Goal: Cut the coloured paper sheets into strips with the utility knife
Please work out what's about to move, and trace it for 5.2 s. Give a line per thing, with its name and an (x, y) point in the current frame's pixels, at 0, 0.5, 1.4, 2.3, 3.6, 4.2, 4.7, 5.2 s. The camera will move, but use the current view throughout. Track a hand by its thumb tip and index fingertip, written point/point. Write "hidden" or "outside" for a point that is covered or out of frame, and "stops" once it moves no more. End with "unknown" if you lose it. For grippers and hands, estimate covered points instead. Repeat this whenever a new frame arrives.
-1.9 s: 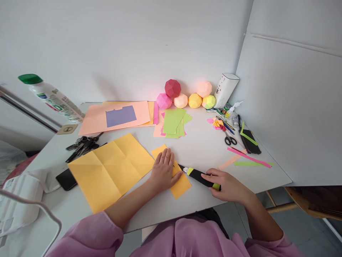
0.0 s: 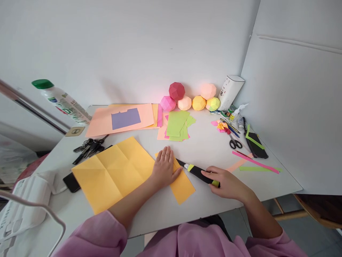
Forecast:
black and lime utility knife: (199, 173) (195, 168) (191, 163) (192, 157) (213, 147) (214, 149) stops
yellow paper rectangle: (177, 178) (177, 178) (177, 178) (177, 178) (175, 181) (177, 182) (176, 186) (177, 181)
thin yellow paper strip: hidden hidden hidden hidden (186, 185) (190, 187) (186, 188) (227, 141)
left hand: (181, 167)/(173, 151) (181, 167)/(173, 150) (181, 167)/(172, 150) (182, 167)/(174, 151) (171, 160)/(169, 160) (174, 159)/(168, 154) (176, 162)/(171, 156) (173, 158)/(171, 152)
right hand: (213, 184)/(199, 173) (208, 177)/(196, 168) (204, 172)/(193, 163) (203, 168)/(194, 159) (217, 157)/(215, 149) (189, 177)/(181, 173) (190, 183)/(180, 173) (226, 150)/(219, 144)

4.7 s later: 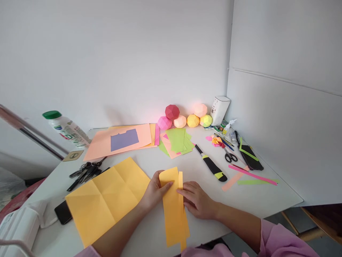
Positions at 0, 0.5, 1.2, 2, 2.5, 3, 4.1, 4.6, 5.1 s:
yellow paper rectangle: (173, 206) (174, 202) (174, 190) (175, 138) (175, 138) (173, 138) (182, 141) stops
thin yellow paper strip: (182, 207) (219, 155) (227, 160) stops
large creased yellow paper sheet: (108, 198) (108, 198) (108, 198) (108, 198) (108, 198) (108, 198) (154, 183) (168, 192) (172, 196)
left hand: (172, 180)/(168, 174) (169, 177)/(167, 170) (167, 174)/(162, 162) (167, 172)/(165, 163) (168, 174)/(166, 164) (168, 174)/(167, 165) (160, 188)/(159, 175) (177, 201)/(172, 181) (178, 210)/(174, 183)
right hand: (188, 202)/(176, 192) (221, 164)/(213, 158) (179, 181)/(177, 166) (175, 147)/(176, 143) (181, 154)/(176, 143) (177, 147)/(175, 140) (185, 177)/(179, 171) (190, 170)/(189, 164) (189, 171)/(193, 173)

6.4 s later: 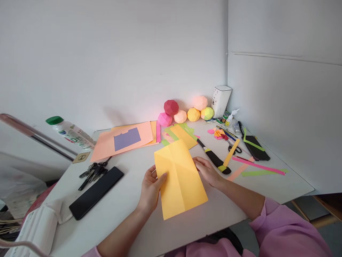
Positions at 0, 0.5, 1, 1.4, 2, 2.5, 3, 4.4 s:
black and lime utility knife: (213, 158) (213, 158) (213, 158) (213, 158) (213, 153) (230, 217) (227, 211) (223, 206)
large creased yellow paper sheet: (180, 178) (177, 194) (171, 195) (167, 192) stops
left hand: (166, 172)/(159, 166) (170, 176)/(154, 160) (175, 184)/(175, 169) (175, 178)/(174, 167) (175, 179)/(174, 168) (172, 179)/(178, 174) (171, 179)/(177, 174) (193, 203)/(181, 173)
right hand: (192, 161)/(189, 166) (183, 176)/(180, 172) (183, 185)/(178, 179) (179, 197)/(175, 179) (219, 161)/(215, 154) (250, 227)/(232, 217) (247, 222)/(230, 211) (240, 220)/(225, 207)

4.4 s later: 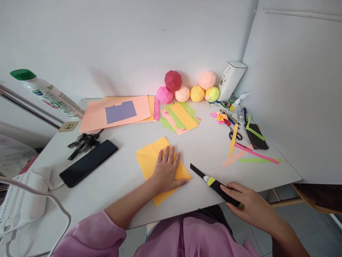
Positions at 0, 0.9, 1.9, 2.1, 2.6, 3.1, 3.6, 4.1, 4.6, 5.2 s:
black and lime utility knife: (217, 187) (224, 198) (210, 186) (205, 182) (201, 185) (202, 183) (203, 178) (197, 170) (193, 164) (192, 159)
left hand: (189, 182)/(179, 153) (182, 168)/(179, 156) (176, 160)/(177, 157) (177, 161)/(174, 152) stops
right hand: (232, 201)/(220, 189) (243, 209)/(227, 198) (224, 193)/(211, 185) (219, 188)/(207, 181) (213, 196)/(203, 185) (214, 194)/(204, 184) (215, 187)/(205, 178) (209, 179)/(199, 171) (202, 171)/(193, 163) (202, 166)/(193, 158)

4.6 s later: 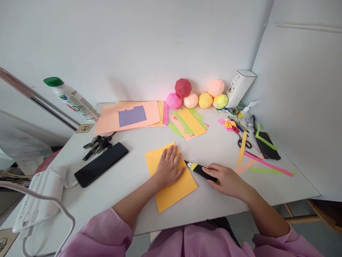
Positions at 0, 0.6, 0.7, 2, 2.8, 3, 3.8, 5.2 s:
black and lime utility knife: (201, 171) (200, 166) (199, 165) (195, 154) (194, 153) (194, 151) (214, 146) (233, 142)
large creased yellow paper sheet: (170, 176) (170, 176) (170, 176) (170, 176) (170, 176) (170, 176) (169, 176) (177, 192)
left hand: (184, 166)/(181, 154) (182, 165)/(180, 152) (181, 165)/(179, 152) (182, 167)/(178, 147) (182, 166)/(178, 148) (182, 166)/(179, 148) (172, 155)/(165, 143) (184, 169)/(184, 156)
right hand: (210, 178)/(201, 170) (211, 173)/(200, 165) (209, 172)/(198, 164) (204, 161)/(195, 153) (201, 160)/(194, 151) (201, 159)/(195, 150) (223, 151)/(216, 145) (189, 161)/(188, 153)

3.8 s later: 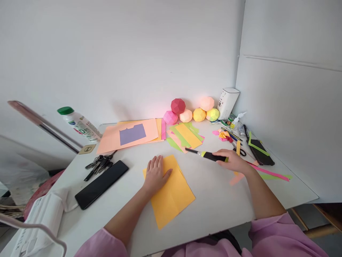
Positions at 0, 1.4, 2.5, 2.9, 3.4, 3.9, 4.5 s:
black and lime utility knife: (209, 156) (227, 151) stops
large creased yellow paper sheet: (168, 190) (177, 204) (176, 204) (176, 204) (176, 204) (179, 198) (182, 200)
wide yellow paper strip: hidden hidden hidden (196, 180) (191, 140) stops
left hand: (171, 169)/(164, 157) (182, 181)/(182, 169) (182, 183)/(180, 164) (180, 179)/(176, 162) (179, 178)/(176, 162) (165, 166)/(167, 160) (168, 174)/(165, 168)
right hand: (218, 160)/(212, 155) (188, 173)/(186, 166) (186, 176)/(182, 164) (191, 158)/(191, 150) (189, 125)/(191, 122) (188, 181)/(184, 177) (188, 181)/(184, 183)

